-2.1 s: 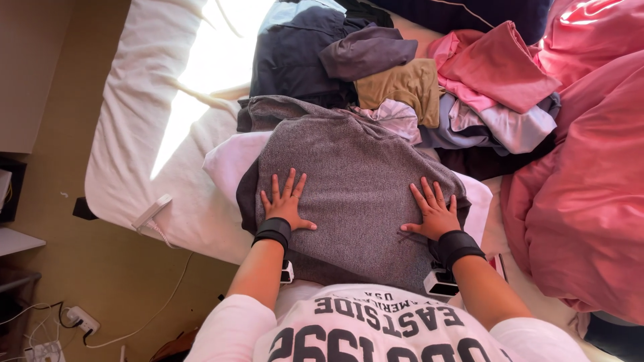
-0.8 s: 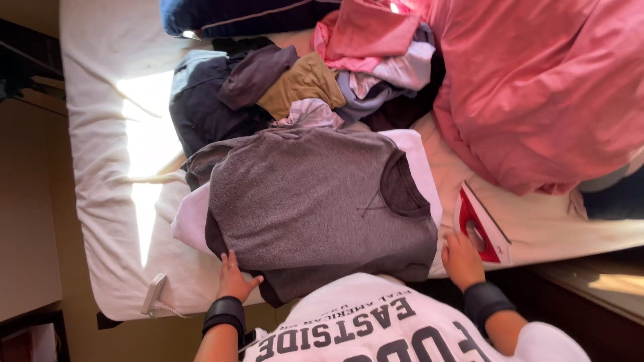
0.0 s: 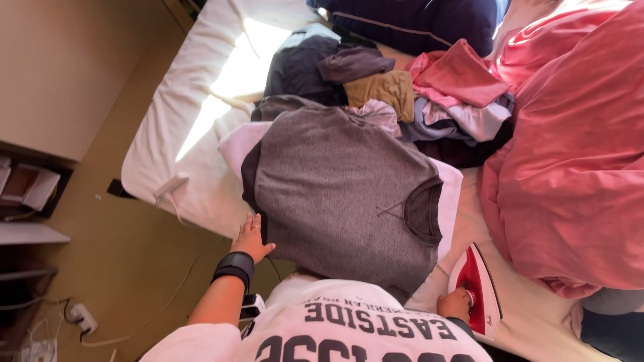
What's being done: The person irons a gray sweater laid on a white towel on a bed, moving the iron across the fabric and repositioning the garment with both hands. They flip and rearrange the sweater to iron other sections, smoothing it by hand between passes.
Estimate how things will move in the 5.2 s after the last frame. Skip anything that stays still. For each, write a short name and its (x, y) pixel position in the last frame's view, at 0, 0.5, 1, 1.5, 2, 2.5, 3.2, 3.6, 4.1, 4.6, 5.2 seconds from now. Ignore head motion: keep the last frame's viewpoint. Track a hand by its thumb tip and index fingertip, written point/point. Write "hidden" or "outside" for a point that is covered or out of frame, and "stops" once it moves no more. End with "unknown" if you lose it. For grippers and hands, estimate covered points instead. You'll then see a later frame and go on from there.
red and white iron: (476, 292) (474, 284) (439, 274) (354, 219) (329, 182) (330, 186) (356, 192) (357, 194) (305, 191) (293, 195) (336, 199)
left hand: (273, 245)/(257, 216) (341, 241)/(347, 215) (322, 215)/(321, 200) (278, 209)/(275, 186) (269, 187)/(264, 167) (276, 169)/(263, 151) (301, 158)/(299, 155) (266, 163)/(263, 156) (203, 226)/(202, 228) (260, 194)/(253, 183) (278, 183)/(271, 167)
right hand: (443, 297)/(459, 296) (458, 314)/(471, 298) (444, 301)/(456, 303) (355, 225)/(368, 224) (325, 186)/(338, 186) (326, 190)/(340, 187) (354, 194)/(368, 200) (356, 195)/(369, 201) (307, 194)/(319, 188) (297, 197)/(305, 188) (341, 202)/(354, 198)

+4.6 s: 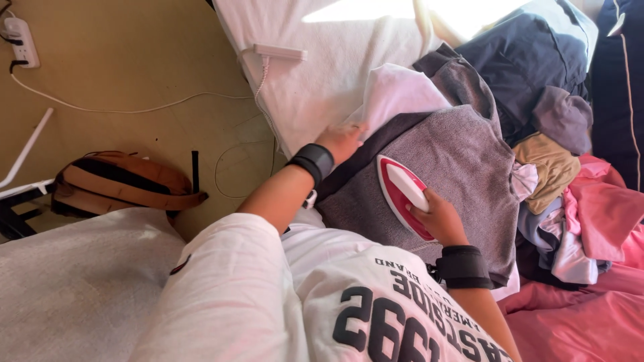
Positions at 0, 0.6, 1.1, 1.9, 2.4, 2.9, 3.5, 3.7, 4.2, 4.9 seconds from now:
gray sweater: (443, 181) (443, 181) (443, 181) (443, 181) (443, 181) (443, 181) (443, 181) (443, 181) (435, 194) (442, 197)
red and white iron: (406, 196) (435, 219) (485, 262) (511, 279) (500, 314) outside (453, 357) (444, 352) outside outside
left hand: (360, 143)/(363, 125) (375, 139)/(383, 115) (372, 143)/(380, 118) (368, 148)/(377, 115) (387, 177)/(406, 152) (384, 218)/(407, 190) (339, 182)/(342, 153) (333, 151)/(328, 125) (389, 122)/(371, 95) (425, 128)/(420, 113)
right hand: (411, 205)/(420, 199) (427, 229)/(438, 235) (475, 266)/(478, 274) (477, 272)/(481, 284) (455, 300)/(461, 308) (463, 343)/(464, 354) (407, 321)/(413, 319) (403, 313)/(410, 310) (486, 274)/(492, 277) (494, 234)/(489, 238)

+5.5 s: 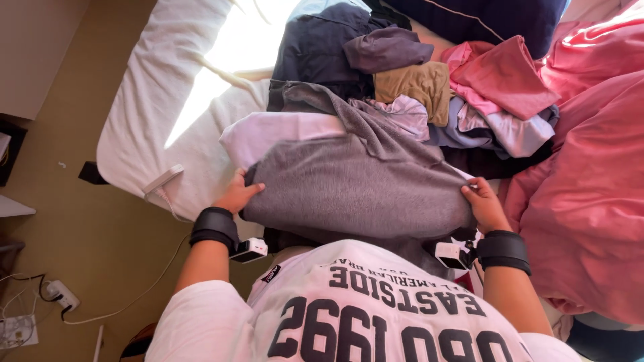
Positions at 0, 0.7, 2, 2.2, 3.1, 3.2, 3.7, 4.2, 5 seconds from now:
gray sweater: (357, 186) (362, 191) (359, 194) (362, 199) (351, 189) stops
red and white iron: (468, 305) (468, 305) (468, 305) (468, 305) (481, 299) (481, 299) (484, 311) (475, 320) (416, 203)
left hand: (269, 183)/(253, 173) (265, 146)/(254, 129) (267, 199)/(246, 172) (282, 200)/(268, 166) (301, 228)/(295, 208) (302, 228)/(296, 208) (305, 220)/(300, 200) (319, 211)/(320, 183) (316, 206)/(312, 188)
right hand: (465, 187)/(467, 184) (471, 194)/(477, 192) (455, 243)/(474, 232) (440, 249)/(453, 226) (432, 289)/(454, 276) (433, 285)/(455, 273) (453, 299)/(466, 298) (505, 311)/(498, 326) (434, 180)/(443, 184)

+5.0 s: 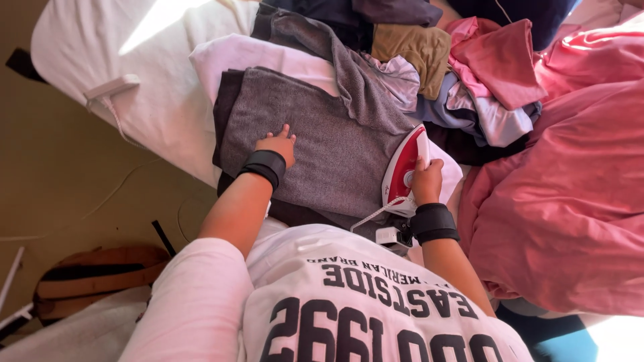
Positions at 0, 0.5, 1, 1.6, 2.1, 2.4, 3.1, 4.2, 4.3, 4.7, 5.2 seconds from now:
gray sweater: (322, 146) (322, 146) (322, 146) (322, 146) (322, 146) (322, 146) (322, 146) (322, 146) (322, 146) (322, 146) (335, 157)
red and white iron: (406, 171) (389, 181) (358, 165) (326, 137) (305, 126) (341, 158) (304, 153) (307, 148) (305, 162) (386, 178) (416, 194)
left hand: (290, 159)/(290, 139) (288, 157)/(294, 138) (289, 144)/(295, 130) (254, 124)/(237, 115) (263, 87)/(260, 80) (289, 72)/(279, 62) (190, 86)/(189, 89) (256, 117)/(253, 88) (253, 118)/(251, 88) (260, 116)/(247, 91) (259, 123)/(231, 105)
right hand: (419, 158)/(427, 165) (391, 181)/(404, 172) (365, 165)/(376, 152) (333, 136)/(349, 131) (312, 130)/(329, 122) (347, 161)/(363, 156) (313, 170)/(319, 155) (314, 159)/(325, 142) (302, 181)/(306, 158) (385, 179)/(401, 178) (426, 181)/(439, 193)

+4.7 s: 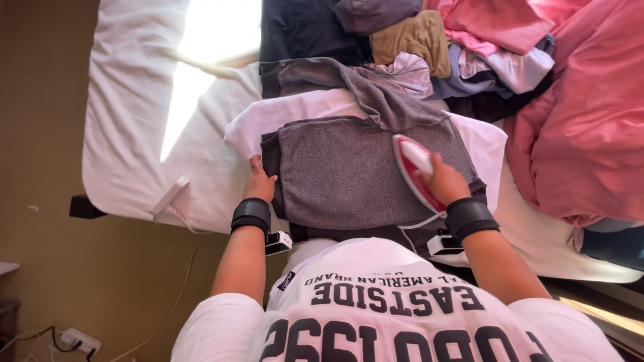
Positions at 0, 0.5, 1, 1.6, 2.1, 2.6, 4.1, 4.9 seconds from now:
gray sweater: (362, 171) (360, 174) (373, 168) (391, 181) (385, 182) (369, 166) (366, 184) (373, 177)
red and white iron: (420, 172) (448, 170) (533, 224) (488, 207) (482, 216) hidden (499, 227) (499, 227)
left hand: (277, 172)/(255, 157) (282, 180)/(250, 177) (281, 180)/(267, 174) (317, 197)/(298, 190) (309, 192)/(295, 172) (315, 222)/(305, 202) (284, 180)/(278, 167) (316, 90)/(299, 106)
right hand: (417, 173)/(431, 163) (454, 154)/(470, 158) (528, 226)/(536, 223) (475, 220)/(474, 209) (464, 224)/(467, 222) (432, 163)/(448, 149) (448, 205)/(451, 193) (419, 174)/(424, 172)

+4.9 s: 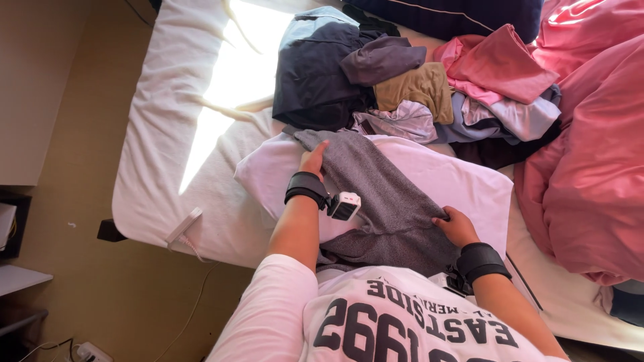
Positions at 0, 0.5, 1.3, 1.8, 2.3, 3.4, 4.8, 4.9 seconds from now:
gray sweater: (387, 216) (389, 210) (392, 221) (400, 221) (400, 223) (394, 215) (414, 237) (414, 237)
left hand: (332, 135)/(319, 147) (282, 139)/(272, 129) (329, 187)/(318, 190) (372, 234)/(363, 229) (357, 210)/(350, 213) (288, 128)/(287, 131) (377, 254)/(378, 232) (377, 256)/(378, 235)
right hand: (432, 217)/(438, 215) (454, 222)/(452, 222) (441, 226)/(451, 212) (437, 231)/(437, 206) (436, 233)/(438, 203) (439, 243)/(439, 212) (481, 289)/(493, 283) (479, 290)/(492, 283)

